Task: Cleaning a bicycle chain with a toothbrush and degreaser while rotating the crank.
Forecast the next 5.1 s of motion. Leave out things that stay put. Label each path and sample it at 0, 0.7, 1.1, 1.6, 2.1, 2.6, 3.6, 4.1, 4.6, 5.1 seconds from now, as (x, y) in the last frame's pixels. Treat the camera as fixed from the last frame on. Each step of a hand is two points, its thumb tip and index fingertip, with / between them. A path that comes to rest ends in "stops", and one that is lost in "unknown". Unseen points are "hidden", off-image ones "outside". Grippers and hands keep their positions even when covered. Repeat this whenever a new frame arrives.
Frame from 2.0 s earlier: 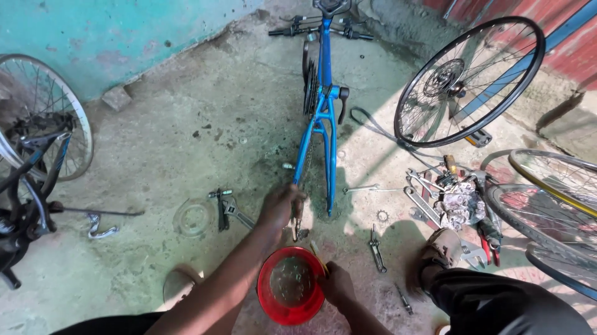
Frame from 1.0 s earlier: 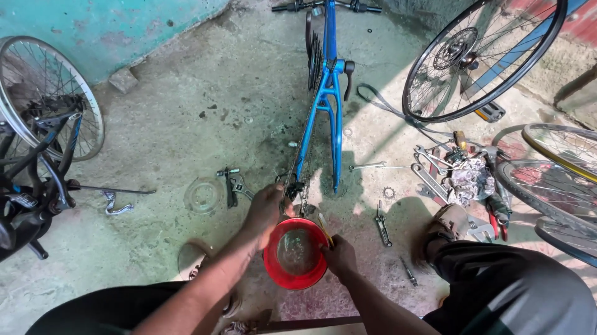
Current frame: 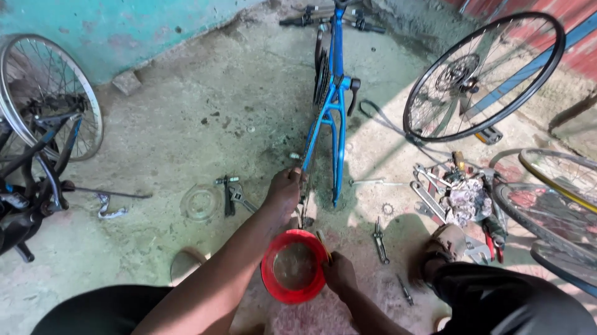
yellow toothbrush: (325, 248) (329, 243) (325, 237) (318, 228) (310, 217) (312, 216) (311, 207) (310, 212) (325, 195) (311, 213)
bicycle chain: (311, 144) (306, 156) (298, 154) (298, 155) (305, 152) (309, 145) (314, 147) (314, 147) (313, 142) (311, 147)
left hand: (297, 171)/(307, 183) (294, 210)/(300, 211) (296, 196)/(292, 212) (281, 200)/(297, 204) (277, 198)/(286, 203) (278, 188)/(285, 197) (281, 185)/(289, 191) (282, 183)/(291, 193) (285, 186)/(291, 191) (288, 187)/(292, 192)
right hand: (325, 262)/(326, 266) (336, 251)/(337, 253) (316, 268)/(322, 264) (307, 280)/(309, 276) (326, 217)/(336, 225) (324, 195)/(328, 205) (322, 191)/(327, 198) (332, 185)/(328, 191) (340, 190)/(345, 195) (324, 207)/(320, 212)

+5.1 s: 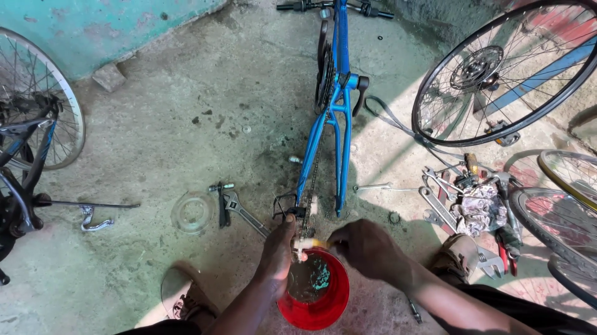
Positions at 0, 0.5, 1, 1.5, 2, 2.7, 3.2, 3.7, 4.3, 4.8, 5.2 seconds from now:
yellow toothbrush: (315, 244) (317, 234) (318, 236) (302, 246) (308, 249) (313, 245) (305, 247) (306, 235) (314, 210) (310, 221) (317, 208)
bicycle chain: (315, 163) (315, 158) (316, 158) (311, 155) (313, 153) (316, 157) (313, 157) (314, 157) (314, 151) stops
left hand: (289, 214)/(293, 212) (291, 211)/(295, 208) (302, 210)/(311, 228) (277, 203)/(293, 209) (277, 203)/(283, 200) (298, 212)/(305, 218) (285, 210)/(293, 215) (289, 210)/(287, 207) (288, 205)/(299, 219) (290, 208)/(302, 208) (290, 209)/(301, 212)
right hand: (331, 237)/(326, 242) (332, 235)/(329, 240) (327, 236)/(334, 254) (317, 249)/(326, 263) (323, 253)/(313, 253) (325, 246)/(317, 250) (325, 254)/(316, 261) (325, 238)/(308, 237) (329, 219)/(317, 217) (327, 225)/(316, 231) (330, 212)/(321, 216)

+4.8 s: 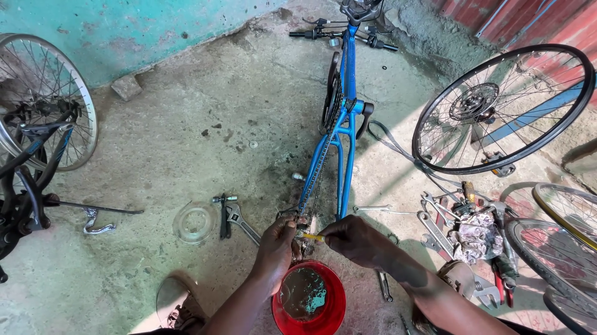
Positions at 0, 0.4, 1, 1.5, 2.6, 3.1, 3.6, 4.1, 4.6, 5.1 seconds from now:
yellow toothbrush: (312, 236) (318, 224) (321, 227) (314, 236) hidden hidden (313, 265) (303, 257) (301, 269) (312, 245)
bicycle chain: (318, 169) (316, 170) (316, 173) (317, 175) (313, 188) (308, 192) (312, 189) (310, 187) stops
left hand: (292, 222)/(304, 223) (292, 224)/(303, 227) (298, 226)/(306, 237) (288, 212)/(298, 214) (296, 246)/(302, 266) (287, 243)/(302, 244) (282, 230)/(295, 237) (275, 229)/(285, 231) (278, 226)/(288, 231) (282, 227)/(297, 233)
right hand: (328, 241)/(316, 246) (331, 228)/(322, 232) (337, 227)/(326, 226) (329, 242)/(318, 241) (312, 311)/(303, 293) (309, 309)/(310, 295) (330, 258)/(333, 264) (321, 251)/(319, 247) (324, 246)/(320, 252) (326, 241)/(326, 249)

